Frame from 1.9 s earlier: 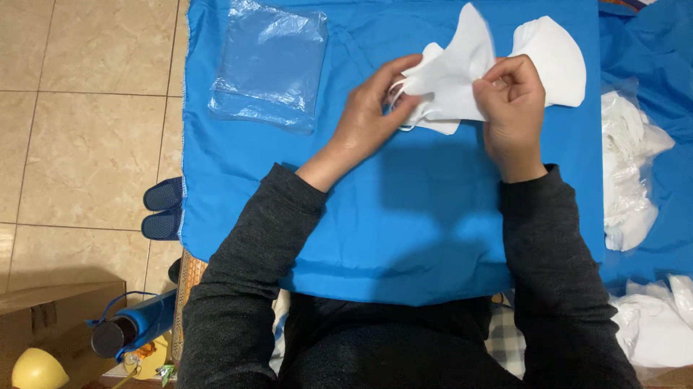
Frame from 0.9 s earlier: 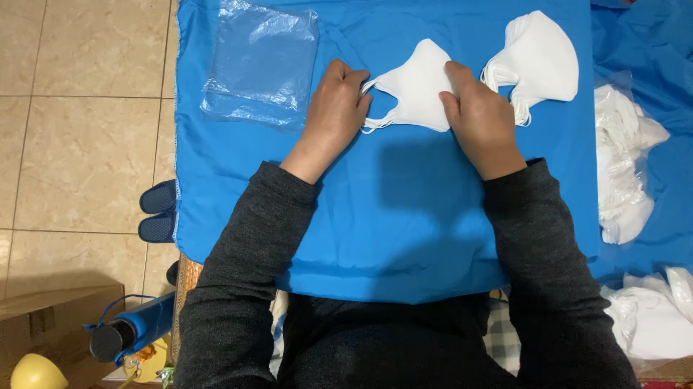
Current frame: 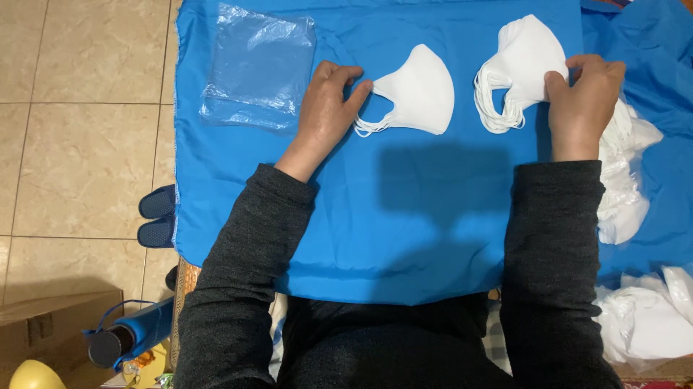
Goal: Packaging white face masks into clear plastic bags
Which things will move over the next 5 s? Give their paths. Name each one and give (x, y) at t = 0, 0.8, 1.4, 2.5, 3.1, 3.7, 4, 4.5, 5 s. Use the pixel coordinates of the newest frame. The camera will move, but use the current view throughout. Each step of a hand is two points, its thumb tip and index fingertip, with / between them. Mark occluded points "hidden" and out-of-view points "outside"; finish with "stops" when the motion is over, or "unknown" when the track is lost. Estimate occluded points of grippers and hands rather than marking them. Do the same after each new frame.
white face mask: (534, 62) (521, 54) (437, 74) (415, 91) (419, 92) (419, 92) (419, 92) (419, 92) hidden
white face mask: hidden hidden (532, 61) (532, 61) (532, 61) (530, 62) (532, 59) (523, 54) (436, 71)
left hand: (368, 84)/(360, 69) (376, 80)/(368, 58) (377, 83)/(377, 46) (358, 101)/(366, 79) (370, 86)/(362, 69) (369, 88)/(363, 70) (369, 88)/(363, 70) (377, 83)/(372, 60) (382, 87)/(378, 47)
right hand: (555, 76)/(573, 60) (541, 70)/(575, 34) (472, 75)/(471, 55) (444, 95)/(435, 81) (559, 67)/(574, 44) (544, 79)/(563, 70) (551, 82)/(560, 75) (544, 69)/(546, 39) (464, 86)/(455, 66)

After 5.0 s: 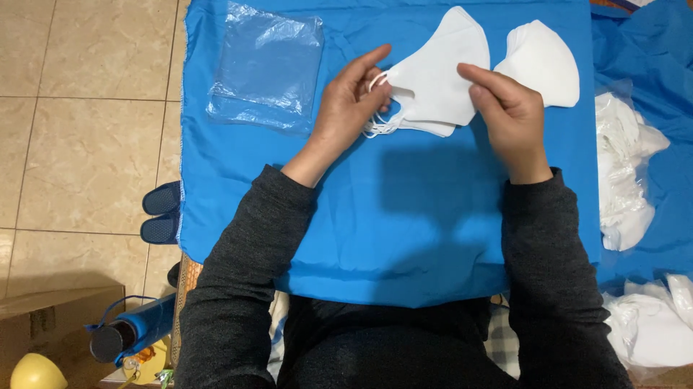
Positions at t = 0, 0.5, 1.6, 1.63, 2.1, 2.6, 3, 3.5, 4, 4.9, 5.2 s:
white face mask: (445, 72) (433, 85) (427, 93) (427, 93) (427, 93) (427, 93) (427, 93) hidden hidden hidden hidden
white face mask: (544, 62) (544, 62) (544, 62) (544, 62) (537, 65) (538, 64) (535, 63) (448, 86) (439, 84) (425, 93) (428, 93)
left hand: (390, 87)/(386, 47) (377, 85)/(381, 60) (377, 85)/(370, 66) (377, 84)/(370, 65) (377, 85)/(370, 67) (378, 86)/(370, 67) (383, 84)/(375, 64) (410, 103)/(415, 76) (377, 86)/(384, 68) (372, 104)/(373, 82) (381, 96)/(372, 74)
right hand: (473, 88)/(464, 68) (460, 95)/(456, 73) (564, 80)/(577, 57) (560, 82)/(576, 59) (549, 85)/(571, 71) (551, 86)/(558, 83) (560, 79)/(573, 73) (462, 99)/(484, 89) (462, 89)/(470, 63) (456, 96)/(464, 73) (549, 66)/(563, 47)

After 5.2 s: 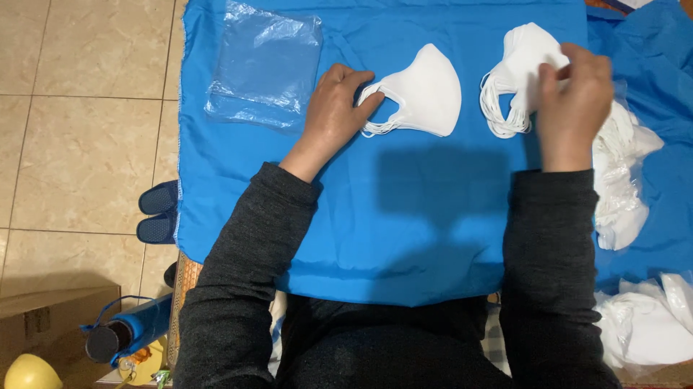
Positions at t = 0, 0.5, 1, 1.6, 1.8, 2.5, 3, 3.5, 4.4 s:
white face mask: (532, 65) (532, 65) (535, 68) (536, 66) (537, 64) (435, 81) (428, 88) (423, 92) (419, 81)
left hand: (381, 95)/(372, 73) (379, 91)/(372, 73) (379, 93)/(372, 73) (379, 94)/(372, 73) (380, 92)/(373, 71) (387, 83)/(391, 52) (372, 92)/(377, 69) (366, 103)/(370, 87) (376, 86)/(367, 70)
right hand: (547, 66)/(561, 47) (547, 85)/(572, 67) (546, 83)/(568, 68) (554, 86)/(555, 85) (563, 77)/(561, 77) (459, 88)/(470, 84) (453, 94)/(455, 79) (450, 103)/(447, 86) (554, 82)/(567, 64)

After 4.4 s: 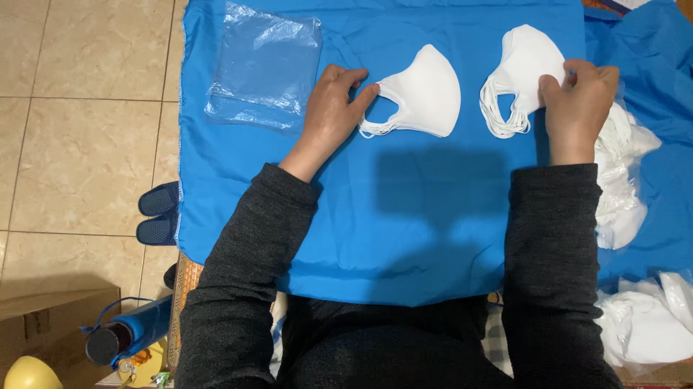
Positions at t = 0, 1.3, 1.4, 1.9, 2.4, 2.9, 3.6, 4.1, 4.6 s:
white face mask: (533, 68) (466, 100) (446, 103) (435, 82) (424, 94) stops
left hand: (374, 86)/(365, 70) (414, 122)/(405, 56) (414, 132)/(418, 70) (378, 87)/(383, 62) (368, 94)/(375, 71) (370, 103)/(372, 77) (380, 91)/(367, 69) stops
right hand: (551, 82)/(564, 64) (490, 86)/(506, 79) (470, 94)/(484, 84) (464, 87)/(464, 69) (452, 101)/(447, 85) (462, 95)/(461, 77) (550, 85)/(567, 64) (547, 84)/(560, 73) (555, 79)/(558, 77)

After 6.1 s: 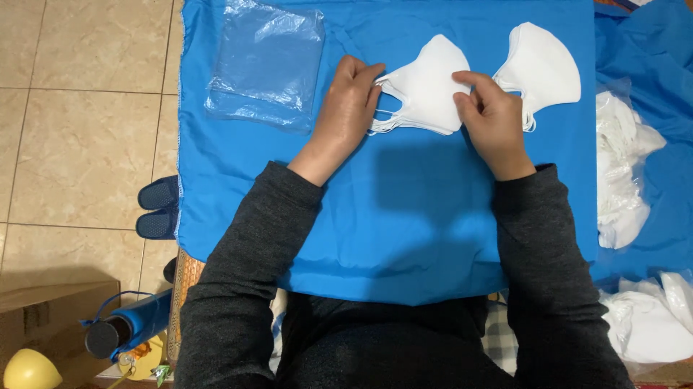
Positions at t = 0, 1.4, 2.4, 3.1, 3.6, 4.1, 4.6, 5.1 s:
white face mask: (542, 66) (536, 64) (543, 59) (460, 68) (438, 78) (432, 88) stops
left hand: (379, 85)/(382, 62) (381, 82)/(372, 60) (383, 83)/(372, 59) (404, 91)/(406, 49) (379, 81)/(383, 54) (382, 99)/(378, 69) (387, 95)/(376, 67) (387, 89)/(374, 65)
right hand: (460, 95)/(456, 78) (550, 82)/(567, 68) (576, 63)/(580, 61) (481, 79)/(491, 71) (466, 89)/(461, 76) (459, 101)/(453, 84) (502, 74)/(501, 58) (551, 82)/(566, 65)

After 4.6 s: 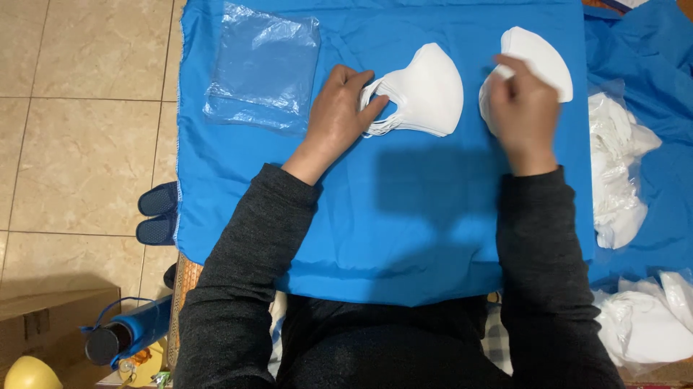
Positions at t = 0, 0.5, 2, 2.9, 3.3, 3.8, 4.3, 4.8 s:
white face mask: (539, 59) (539, 59) (533, 68) (532, 68) (538, 68) (556, 63) (458, 70) (435, 83)
left hand: (384, 99)/(371, 72) (382, 93)/(370, 70) (381, 94)/(371, 71) (379, 96)/(370, 71) (378, 97)/(369, 72) (381, 92)/(371, 66) (407, 104)/(381, 32) (376, 84)/(381, 60)
right hand: (495, 77)/(494, 61) (544, 85)/(558, 67) (555, 81)/(570, 59) (554, 80)/(555, 79) (569, 75)/(565, 79) (582, 78)/(585, 47) (493, 77)/(491, 60) (462, 93)/(456, 74)

